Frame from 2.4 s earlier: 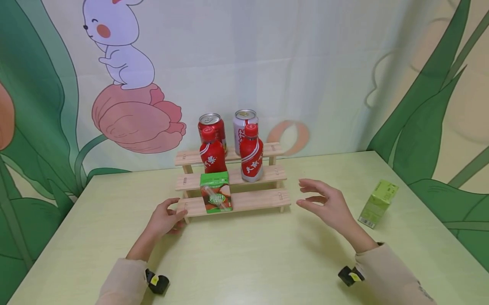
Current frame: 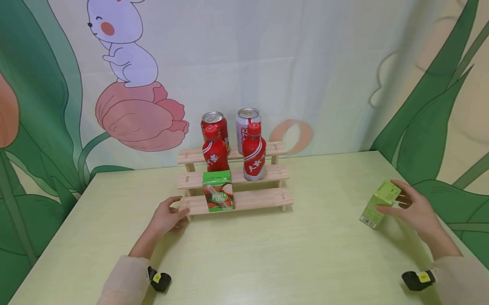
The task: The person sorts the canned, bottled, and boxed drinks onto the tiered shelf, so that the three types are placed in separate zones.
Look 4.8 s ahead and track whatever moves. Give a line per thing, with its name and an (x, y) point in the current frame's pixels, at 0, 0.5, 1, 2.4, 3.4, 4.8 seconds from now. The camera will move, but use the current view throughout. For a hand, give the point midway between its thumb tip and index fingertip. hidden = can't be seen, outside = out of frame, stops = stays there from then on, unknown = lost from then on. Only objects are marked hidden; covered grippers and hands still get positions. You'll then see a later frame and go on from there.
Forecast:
light green drink carton: (380, 204) (376, 203) (365, 200) (312, 186) (275, 185) (258, 185)
right hand: (373, 188) (370, 188) (360, 185) (309, 172) (272, 170) (259, 174)

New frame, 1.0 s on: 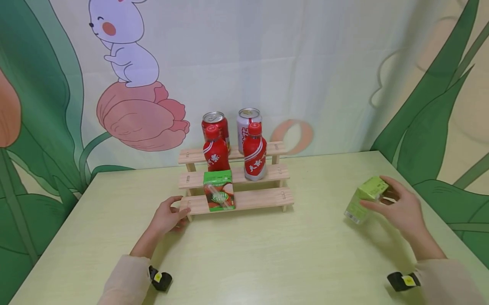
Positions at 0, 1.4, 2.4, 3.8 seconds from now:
light green drink carton: (365, 200) (312, 185) (276, 185) (258, 185)
right hand: (361, 185) (310, 172) (273, 170) (259, 174)

